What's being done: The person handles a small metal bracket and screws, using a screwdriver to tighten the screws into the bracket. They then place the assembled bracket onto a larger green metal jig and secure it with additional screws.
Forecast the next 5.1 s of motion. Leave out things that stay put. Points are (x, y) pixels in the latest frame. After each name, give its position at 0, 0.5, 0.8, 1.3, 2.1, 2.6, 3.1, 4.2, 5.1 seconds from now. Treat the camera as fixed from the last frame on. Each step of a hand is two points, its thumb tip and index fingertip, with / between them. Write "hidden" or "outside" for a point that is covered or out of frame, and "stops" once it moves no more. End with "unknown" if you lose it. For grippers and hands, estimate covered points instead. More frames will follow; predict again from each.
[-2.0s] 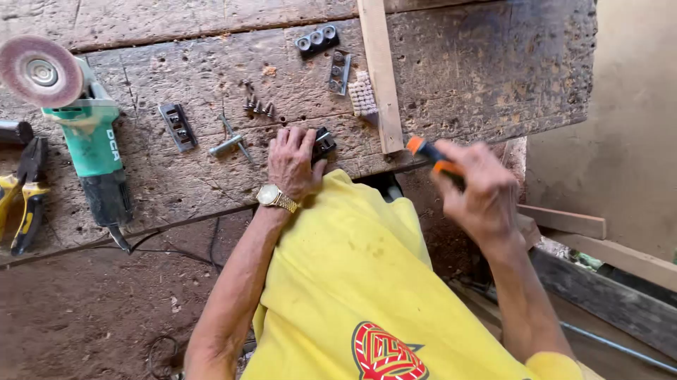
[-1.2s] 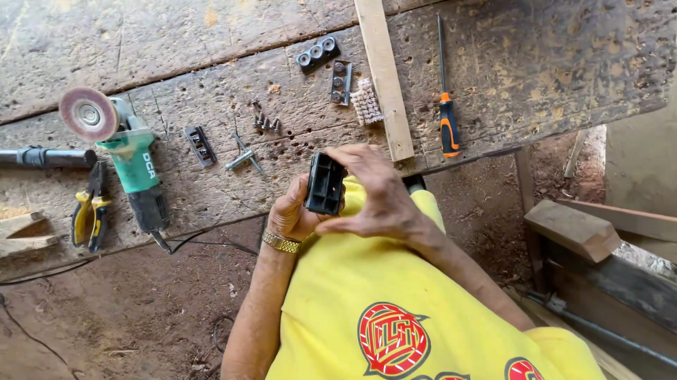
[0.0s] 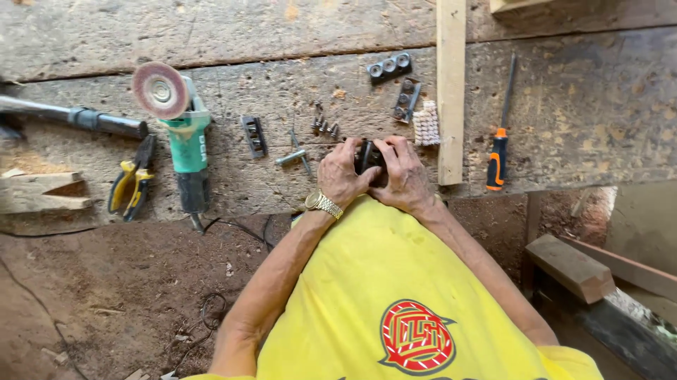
black plastic jig block: (366, 160) (362, 163) (364, 162) (356, 173) (349, 168) stops
slotted metal blade bracket: (253, 136) (253, 136) (252, 141) (345, 185) (313, 164) (354, 194) (356, 210) (396, 187) (407, 186)
slotted metal blade bracket: (374, 160) (374, 165) (375, 166) (372, 167) (389, 183) (364, 222) (369, 208) (403, 182) hidden
left hand: (377, 170)/(362, 143) (255, 156)/(246, 114) (260, 158)/(242, 122) (347, 203)/(364, 162) (279, 166)/(326, 131) (334, 159)/(367, 181) (347, 160)/(374, 189) (380, 184)/(394, 199) (403, 180)/(401, 187)
right hand: (370, 178)/(373, 140) (369, 183)/(374, 143) (367, 183)/(374, 143) (370, 185)/(370, 143) (382, 219)/(395, 149) (359, 246)/(353, 189) (365, 236)/(357, 178) (413, 224)/(392, 149) (438, 242)/(407, 144)

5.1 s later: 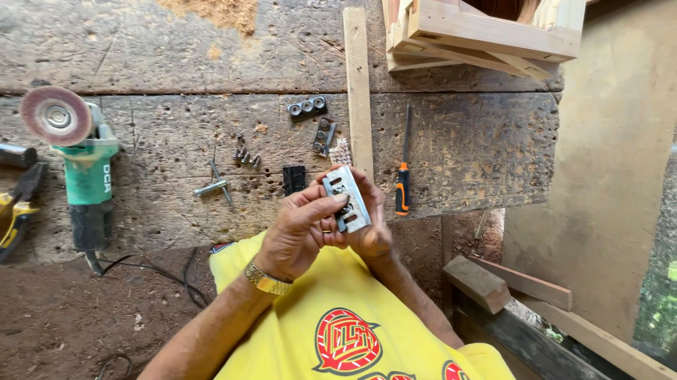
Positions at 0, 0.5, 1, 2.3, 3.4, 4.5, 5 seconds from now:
slotted metal blade bracket: (346, 199) (336, 209) (337, 212) (319, 197) (304, 187) (305, 190) (312, 188)
slotted metal blade bracket: hidden hidden hidden (324, 196) (308, 186) (316, 188) (317, 187)
left hand: (341, 196)/(340, 202) (332, 205)/(329, 210) (335, 210)/(331, 213) (320, 227)/(318, 177) (300, 201)/(277, 161) (304, 211)/(270, 162) (315, 218)/(304, 166)
right hand: (374, 248)/(340, 167) (342, 253)/(332, 174) (344, 258)/(331, 177) (314, 230)/(317, 177) (307, 203)/(306, 170) (323, 216)/(313, 164) (311, 218)/(313, 160)

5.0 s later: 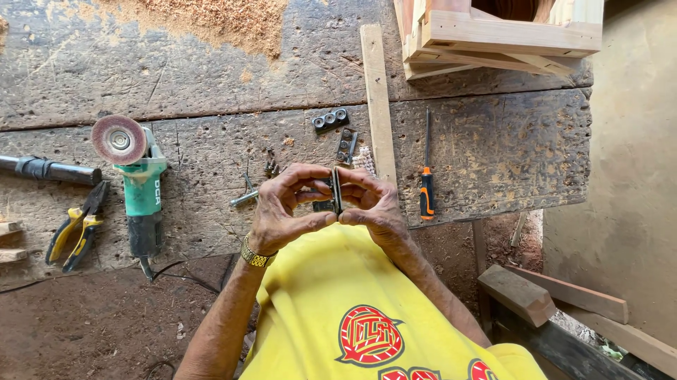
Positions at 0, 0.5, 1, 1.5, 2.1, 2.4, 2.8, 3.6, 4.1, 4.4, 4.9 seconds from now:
slotted metal blade bracket: (335, 193) (335, 184) (309, 185) (333, 204) (339, 218) (339, 217) (338, 217) (338, 197) (360, 191) (359, 192) (345, 190)
left hand: (339, 220)/(327, 173) (338, 235)/(341, 185) (305, 189)/(306, 182) (330, 201)/(331, 200) (340, 217)/(340, 214) (340, 216)/(340, 214) (338, 215)/(341, 213) (335, 196)/(339, 199) (373, 196)/(367, 198) (376, 195)/(370, 202) (345, 193)/(343, 197)
right hand: (335, 220)/(336, 168) (322, 218)/(339, 163) (322, 200)/(338, 178) (341, 226)/(349, 232) (328, 250)/(346, 254) (319, 249)/(338, 253) (328, 249)/(346, 256) (343, 219)/(354, 225) (380, 182)/(380, 191) (377, 181)/(378, 191) (364, 187)/(368, 193)

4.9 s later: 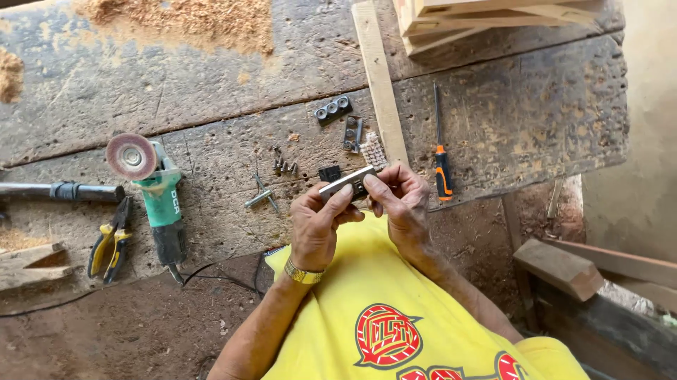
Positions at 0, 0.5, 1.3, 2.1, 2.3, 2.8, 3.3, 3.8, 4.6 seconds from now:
slotted metal blade bracket: (348, 186) (329, 192) (308, 209) (299, 232) (298, 238) (295, 249) (276, 243) (266, 228) (273, 224)
left hand: (347, 190)/(347, 193) (321, 188)/(322, 189) (308, 206)/(307, 202) (293, 229)/(295, 228) (270, 242)/(290, 234) (286, 271)/(306, 262) (279, 271)/(284, 264) (265, 255)/(271, 249) (271, 248)/(277, 241)
right hand: (368, 180)/(373, 186) (343, 198)/(356, 208) (312, 240)/(330, 243) (314, 238)/(319, 237) (323, 230)/(325, 233) (299, 224)/(302, 222) (271, 221)/(273, 214) (263, 208)/(267, 202) (271, 203)/(274, 199)

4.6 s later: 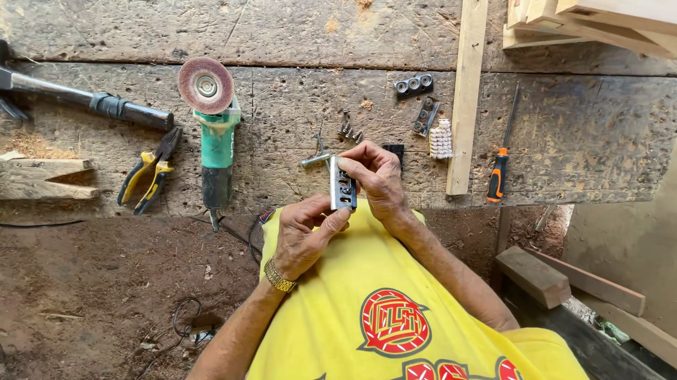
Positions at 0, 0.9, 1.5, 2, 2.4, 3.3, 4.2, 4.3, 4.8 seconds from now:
slotted metal blade bracket: (343, 184) (335, 171) (331, 171) (331, 170) (332, 169) (334, 171) (338, 173) stops
left hand: (345, 209)/(350, 203) (305, 164)/(320, 169) (313, 152)/(324, 161) (310, 151)/(320, 153) (309, 154)/(316, 153) (310, 158)/(314, 158) (309, 156)/(311, 166) stops
right hand: (340, 161)/(342, 157) (353, 185)/(357, 189) (334, 194)/(340, 195) (336, 191)/(340, 193) (338, 191)/(342, 193) (342, 190)/(344, 190) (350, 181)/(356, 188) stops

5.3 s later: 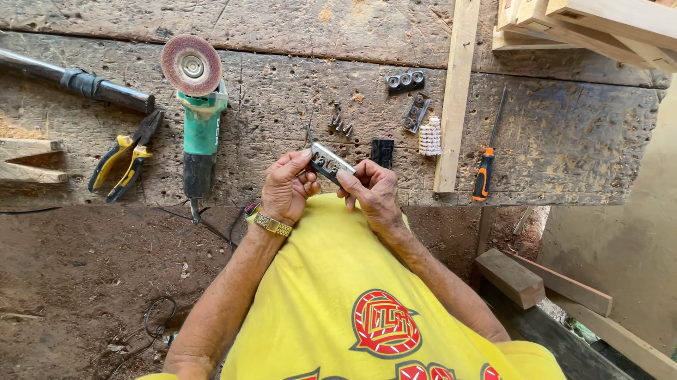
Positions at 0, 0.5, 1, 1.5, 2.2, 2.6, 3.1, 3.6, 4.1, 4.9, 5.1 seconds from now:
slotted metal blade bracket: (331, 165) (320, 170) (319, 173) (320, 172) (320, 170) (320, 173) (321, 173) (327, 178) (334, 179) (338, 181) (325, 176)
left hand: (304, 153)/(304, 157) (305, 150)/(304, 155) (303, 149)/(303, 156) (302, 149)/(299, 158) (301, 150)/(300, 157) (306, 147)/(304, 156) (306, 149)/(306, 157) (316, 151)/(319, 159) (322, 159)/(322, 156) (330, 180)/(330, 170) (316, 174)/(316, 171)
right hand: (340, 174)/(346, 182) (320, 192)/(331, 196) (319, 198)/(330, 200) (322, 195)/(330, 198) (324, 190)/(332, 192) (318, 199)/(328, 193) (319, 199)/(334, 171) (318, 214)/(325, 149) (324, 213)/(331, 150) (328, 215)/(351, 151) (334, 217)/(355, 149)

